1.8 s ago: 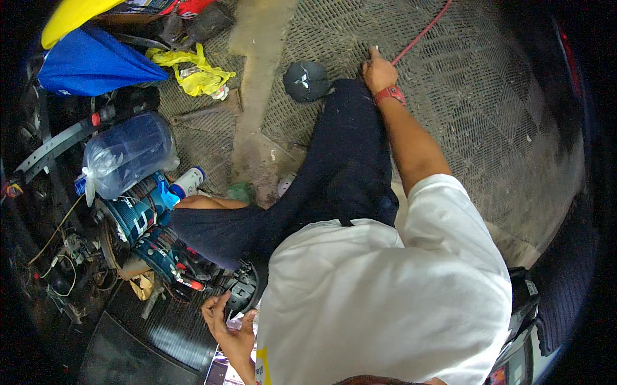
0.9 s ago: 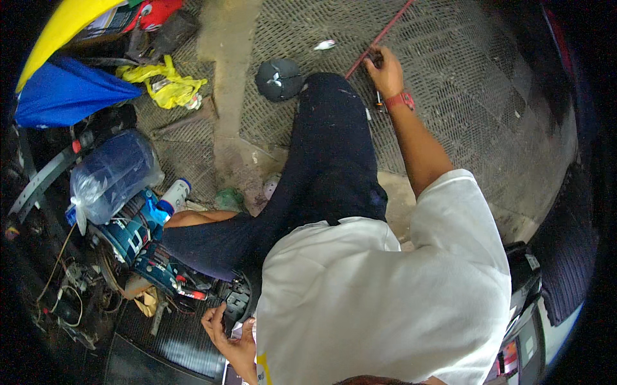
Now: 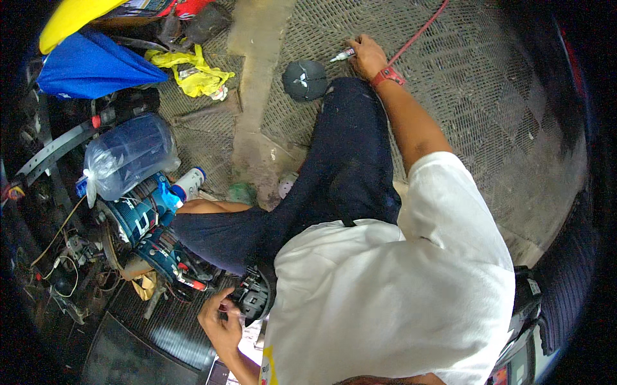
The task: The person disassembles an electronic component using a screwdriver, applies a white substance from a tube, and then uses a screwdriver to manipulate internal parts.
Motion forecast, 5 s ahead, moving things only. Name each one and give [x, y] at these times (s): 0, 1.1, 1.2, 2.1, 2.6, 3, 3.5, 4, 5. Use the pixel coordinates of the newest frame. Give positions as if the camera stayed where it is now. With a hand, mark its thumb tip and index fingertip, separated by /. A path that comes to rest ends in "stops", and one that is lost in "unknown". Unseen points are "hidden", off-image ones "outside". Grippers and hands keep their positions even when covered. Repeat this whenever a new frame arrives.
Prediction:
small white glue tube: [343, 56] [210, 220] [212, 220] [216, 235] [220, 232] [224, 226] [218, 229] [204, 159] [392, 99]
white glue tube cap: hidden [210, 195] [204, 192] [202, 233] [205, 232] [208, 219] [208, 218] [214, 138] hidden
left hand: [238, 302]/[228, 289] [223, 235]/[211, 218] [225, 235]/[210, 219] [229, 243]/[217, 225] [229, 242]/[218, 225] [229, 241]/[219, 225] [224, 244]/[209, 230] [219, 254]/[206, 245] [265, 307]/[223, 287]
right hand: [353, 54]/[350, 43] [221, 204]/[196, 201] [214, 200]/[190, 195] [210, 244]/[199, 231] [206, 240]/[200, 224] [211, 237]/[210, 220] [200, 231]/[214, 221] [206, 151]/[211, 144] [284, 64]/[288, 52]

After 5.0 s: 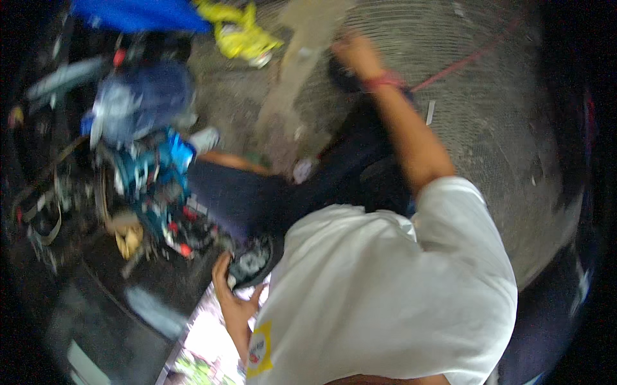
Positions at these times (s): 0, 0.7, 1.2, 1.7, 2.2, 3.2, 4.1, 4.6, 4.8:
black airbag module: [253, 262] [257, 232] [269, 242] [269, 250] [275, 245] [267, 249] [244, 240] [233, 213] [232, 209]
flat screwdriver with orange-tipped handle: hidden hidden [418, 106] [280, 220] [279, 229] [285, 233] [280, 175] [261, 157] [255, 157]
left hand: [264, 283]/[227, 255] [249, 258]/[226, 232] [252, 264]/[246, 240] [272, 273]/[250, 245] [268, 261]/[253, 241] [276, 274]/[245, 246] [237, 270]/[217, 233] [218, 231]/[204, 204] [230, 218]/[210, 201]
right hand: [339, 47]/[345, 37] [444, 112]/[450, 111] [414, 112]/[406, 109] [269, 237]/[273, 223] [270, 237]/[270, 225] [280, 271]/[262, 241] [269, 219]/[275, 206] [250, 199]/[252, 170] [246, 200]/[246, 169]

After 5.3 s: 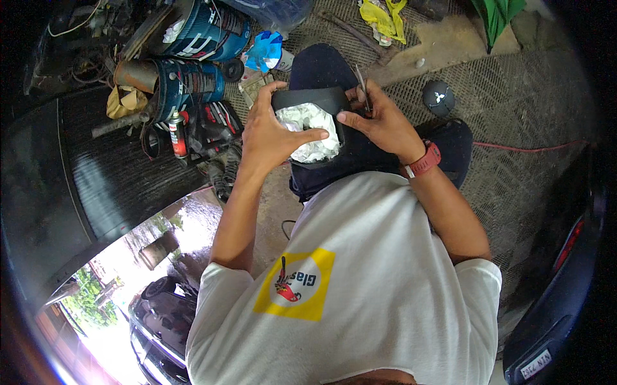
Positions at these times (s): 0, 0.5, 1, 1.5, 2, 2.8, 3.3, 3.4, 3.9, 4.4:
black airbag module: [308, 126] [313, 129] [312, 133] [316, 121] [305, 132] [314, 158] [317, 163] [320, 163] [319, 161] [323, 158]
flat screwdriver with orange-tipped handle: [364, 90] [364, 94] [380, 135] [369, 168] [356, 179] [352, 119] [361, 113] [357, 113] [368, 121] [358, 162]
left hand: [321, 136]/[282, 89] [326, 131]/[282, 91] [314, 136]/[275, 127] [288, 149]/[261, 127] [290, 134]/[288, 129] [275, 144]/[283, 134] [293, 142]/[292, 139] [299, 143]/[298, 140] [302, 149]/[299, 139] [302, 145]/[303, 131]
right hand: [337, 118]/[348, 94] [340, 124]/[355, 102] [341, 160]/[366, 132] [347, 173]/[358, 161] [339, 195]/[351, 176] [332, 160]/[350, 129] [336, 162]/[348, 119] [340, 166]/[346, 121] [347, 159]/[350, 117] [375, 175]/[362, 156]

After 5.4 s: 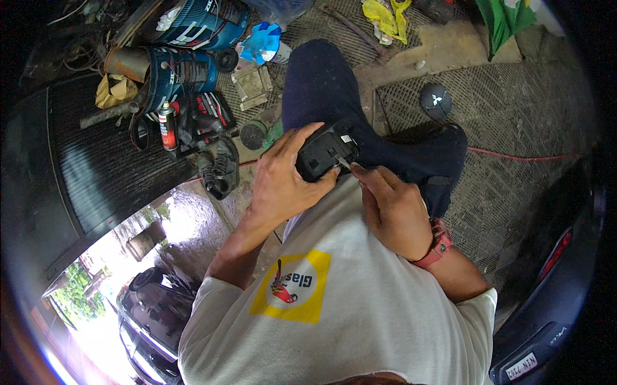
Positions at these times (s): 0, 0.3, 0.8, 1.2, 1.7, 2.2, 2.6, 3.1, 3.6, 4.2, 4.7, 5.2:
black airbag module: [326, 154] [329, 153] [328, 157] [321, 159] [323, 159] [309, 152] [305, 151] [307, 154] [308, 157] [322, 158] [320, 157] [332, 156]
flat screwdriver with orange-tipped handle: [348, 166] [353, 164] [352, 152] [335, 146] [337, 133] [397, 76] [363, 108] [329, 116] [332, 113] [364, 118] [368, 125] [377, 166]
left hand: [329, 168]/[321, 125] [333, 167]/[327, 124] [338, 169]/[328, 130] [330, 166]/[318, 126] [328, 168]/[323, 127] [300, 134]/[297, 115] [285, 125]/[293, 118] [293, 129]/[296, 121] [300, 132]/[298, 125] [324, 179]/[322, 118] [323, 168]/[300, 115] [334, 169]/[328, 126]
right hand: [368, 189]/[355, 169] [370, 187]/[359, 169] [363, 145]/[364, 141] [336, 128]/[339, 131] [343, 136]/[336, 125] [402, 65]/[392, 61] [372, 107]/[374, 85] [330, 120]/[323, 112] [336, 114]/[330, 108] [344, 131]/[345, 128] [349, 133]/[349, 126] [386, 183]/[381, 152]

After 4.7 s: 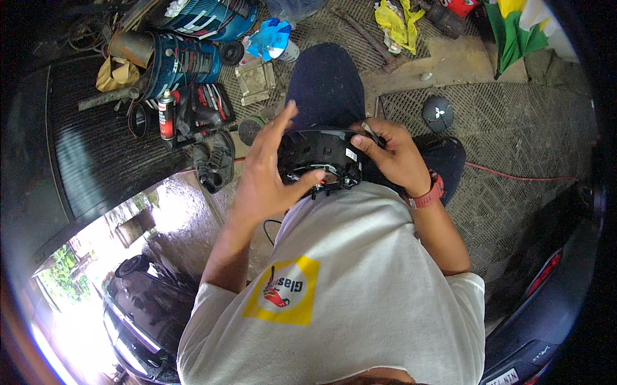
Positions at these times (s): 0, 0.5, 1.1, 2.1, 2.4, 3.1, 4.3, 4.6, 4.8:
black airbag module: [321, 162] [333, 162] [342, 158] [346, 157] [341, 161] [337, 161] [346, 160] [347, 163] [344, 165]
flat screwdriver with orange-tipped handle: [372, 134] [377, 176] [373, 176] [384, 161] [368, 155] [374, 138] [367, 159] [375, 165] [368, 158]
left hand: [323, 173]/[304, 117] [333, 175]/[332, 131] [347, 174]/[345, 128] [351, 173]/[351, 130] [346, 175]/[347, 132] [338, 173]/[345, 132] [347, 171]/[350, 129] [350, 176]/[355, 138] [349, 177]/[351, 144]
right hand: [353, 140]/[352, 133] [385, 194]/[382, 163] [390, 198]/[382, 176] [388, 167]/[381, 159] [380, 153]/[380, 153] [385, 137]/[383, 130] [383, 186]/[375, 170] [379, 166]/[377, 159] [378, 165]/[376, 157]

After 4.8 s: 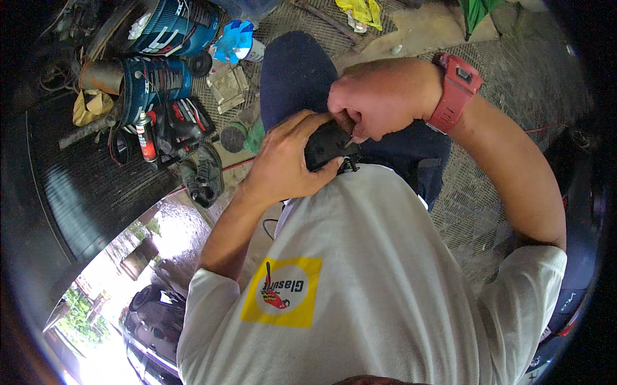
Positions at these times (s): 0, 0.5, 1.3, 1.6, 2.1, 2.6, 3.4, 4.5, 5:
black airbag module: [330, 147] [333, 154] [334, 149] [343, 147] [345, 147] [297, 120] [332, 135] [345, 153] [350, 156]
flat screwdriver with orange-tipped handle: [352, 136] [351, 138] [363, 110] [368, 156] [374, 130] [369, 87] [379, 100] [392, 130] [387, 141]
left hand: [337, 159]/[332, 124] [337, 165]/[334, 125] [338, 163]/[331, 118] [346, 161]/[339, 115] [334, 161]/[332, 117] [303, 137]/[265, 105] [332, 172]/[282, 123] [333, 167]/[348, 131] [337, 171]/[345, 134]
right hand: [364, 140]/[360, 133] [354, 135]/[349, 121] [382, 111]/[373, 98] [386, 165]/[379, 152] [356, 163]/[360, 129] [333, 113]/[347, 86] [357, 140]/[374, 126] [396, 137]/[401, 124] [399, 141]/[403, 137]

